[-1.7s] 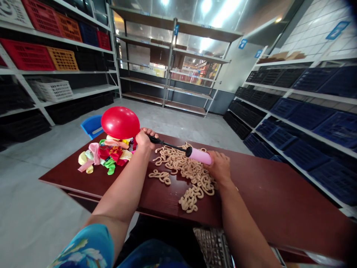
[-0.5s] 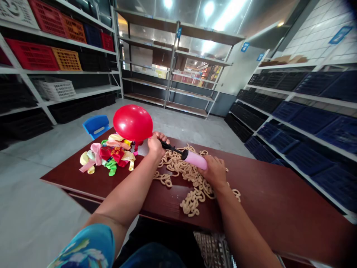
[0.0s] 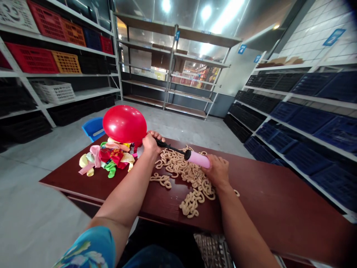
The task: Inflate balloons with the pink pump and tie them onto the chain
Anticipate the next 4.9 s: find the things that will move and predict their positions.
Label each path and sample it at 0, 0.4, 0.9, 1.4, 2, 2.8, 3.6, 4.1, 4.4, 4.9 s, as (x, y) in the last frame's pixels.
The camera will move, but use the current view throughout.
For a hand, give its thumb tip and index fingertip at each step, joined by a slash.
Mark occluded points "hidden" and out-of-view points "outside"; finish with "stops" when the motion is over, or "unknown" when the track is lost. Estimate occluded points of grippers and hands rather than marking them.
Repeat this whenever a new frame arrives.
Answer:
plain red balloon: (124, 124) (133, 126) (127, 126) (142, 128) (120, 121) (146, 129) (175, 124) (202, 142) (208, 134) (220, 133)
pink hand pump with black nozzle: (194, 157) (191, 159) (195, 159) (190, 159) (196, 158) (194, 164) (218, 171) (223, 175) stops
left hand: (157, 134)/(153, 135) (161, 137)/(157, 139) (158, 136)/(155, 136) (169, 140)/(165, 142) (154, 134)/(151, 134) (173, 144)/(170, 145) (175, 147)/(172, 149) (189, 164)/(185, 164) (195, 160)/(190, 165) (193, 153)/(191, 159)
right hand: (205, 165)/(206, 157) (201, 166)/(202, 159) (204, 166)/(206, 158) (199, 166)/(201, 159) (206, 166)/(207, 159) (187, 165)/(189, 151) (198, 161)/(202, 153) (183, 158)/(181, 158) (189, 154)/(184, 149) (193, 151)/(192, 158)

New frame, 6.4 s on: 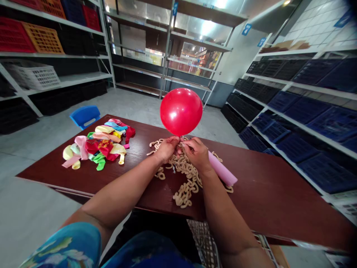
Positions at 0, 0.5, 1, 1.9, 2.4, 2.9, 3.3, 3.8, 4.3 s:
plain red balloon: (181, 112) (190, 119) (198, 123) (201, 123) (184, 126) (184, 125) (181, 125) stops
left hand: (180, 137)/(183, 141) (179, 137)/(180, 142) (177, 141)/(176, 143) (180, 140)/(176, 142) (174, 136)/(174, 145) (177, 139)/(177, 145) (179, 140)/(178, 146) stops
right hand: (186, 145)/(183, 143) (188, 143)/(186, 140) (165, 132)/(161, 124) (178, 142)/(174, 140) (178, 146)/(175, 145) (181, 143)/(179, 141) (180, 143)/(180, 142) (181, 142)/(182, 144) (183, 141)/(183, 142)

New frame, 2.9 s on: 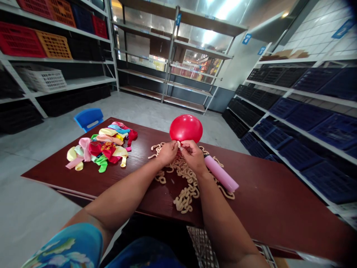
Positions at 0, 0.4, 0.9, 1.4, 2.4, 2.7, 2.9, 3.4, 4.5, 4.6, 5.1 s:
plain red balloon: (186, 130) (182, 130) (184, 131) (183, 131) (182, 127) (179, 129) (180, 129) (176, 134) (182, 118) (178, 121) hidden
beige rope chain: (184, 172) (184, 172) (184, 172) (184, 173) (183, 172) (183, 172) (184, 172) (183, 172) (184, 167) (183, 168) (179, 165)
left hand: (179, 143)/(179, 149) (180, 144)/(179, 150) (181, 146)/(180, 151) (183, 147)/(181, 152) (181, 146)/(179, 152) (180, 146)/(177, 153) (181, 146)/(179, 153) (188, 155)/(182, 160) (183, 132)/(181, 137) (180, 134)/(177, 139) (141, 130)/(140, 129)
right hand: (182, 148)/(180, 145) (182, 148)/(181, 146) (182, 147)/(183, 148) (184, 145)/(185, 146) (184, 145)/(184, 146) (182, 146)/(182, 145) (183, 146)/(183, 147) (192, 145)/(190, 145) (185, 148)/(183, 142) (184, 149)/(182, 143) (183, 149)/(179, 147)

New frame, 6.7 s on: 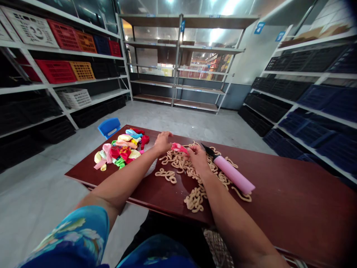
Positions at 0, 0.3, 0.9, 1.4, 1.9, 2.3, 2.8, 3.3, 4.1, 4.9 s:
pink hand pump with black nozzle: (229, 170) (229, 170) (229, 170) (223, 164) (198, 167) (198, 166) (187, 155) (194, 153) (195, 151) (198, 149)
pink balloon with white birthday print: (179, 148) (183, 148) (174, 145) (170, 144) (161, 147) (160, 147) (158, 145) (156, 142) (155, 130) (155, 133)
left hand: (171, 144)/(173, 138) (186, 144)/(189, 155) (178, 142)/(178, 137) (170, 136)/(171, 131) (169, 136)/(170, 134) (174, 137)/(174, 135) (161, 133)/(165, 141) (162, 130)/(166, 132) (173, 134)/(170, 134) (175, 138)/(171, 138)
right hand: (188, 148)/(189, 148) (192, 145)/(193, 145) (196, 146)/(196, 140) (223, 170)/(229, 163) (206, 175)/(205, 162) (205, 174)/(205, 160) (191, 163)/(192, 150) (200, 161)/(205, 153) (201, 160)/(203, 152) (207, 154)/(208, 149)

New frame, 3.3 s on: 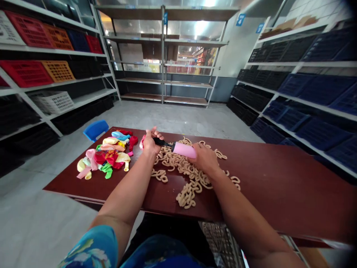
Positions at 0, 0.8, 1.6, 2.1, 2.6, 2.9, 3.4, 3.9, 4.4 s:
pink hand pump with black nozzle: (182, 150) (183, 147) (186, 145) (190, 143) (183, 143) (194, 141) (183, 144) (185, 143) (188, 142)
pink balloon with white birthday print: (143, 142) (141, 129) (140, 134) (114, 125) (126, 125) (115, 125) (128, 125) (114, 120) (109, 118)
left hand: (148, 129)/(153, 131) (160, 132)/(157, 132) (163, 136)/(159, 137) (144, 127)/(140, 128) (155, 128)/(151, 131) (145, 126)/(143, 129) (157, 130)/(153, 131) (148, 125)/(145, 127) (148, 125)/(144, 125)
right hand: (190, 156)/(194, 148) (190, 155)/(192, 147) (196, 149)/(197, 143) (202, 148)/(203, 143) (193, 148)/(195, 142) (206, 144)/(206, 140) (192, 150)/(194, 143) (197, 149)/(198, 143) (199, 147)/(201, 141)

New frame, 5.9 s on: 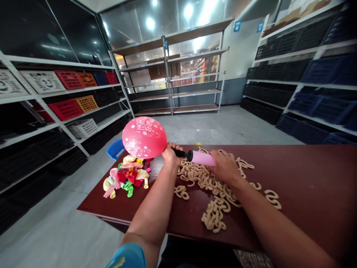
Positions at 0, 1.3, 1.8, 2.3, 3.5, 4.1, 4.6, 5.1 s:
pink hand pump with black nozzle: (199, 158) (210, 156) (201, 158) (204, 158) (201, 158) (202, 159) (218, 168) (240, 173)
pink balloon with white birthday print: (144, 138) (132, 141) (141, 140) (136, 143) (141, 138) (142, 143) (152, 136) (168, 125)
left hand: (173, 144)/(170, 146) (164, 145)/(161, 146) (172, 146)/(168, 147) (168, 146)/(165, 148) (173, 146)/(169, 148) (175, 147)/(172, 149) (182, 149)/(179, 151) (186, 150)/(182, 153)
right hand: (211, 163)/(211, 156) (226, 158)/(225, 153) (213, 163)/(213, 155) (219, 162)/(218, 155) (215, 163)/(214, 156) (216, 164)/(215, 156) (199, 170)/(193, 156) (215, 166)/(219, 156)

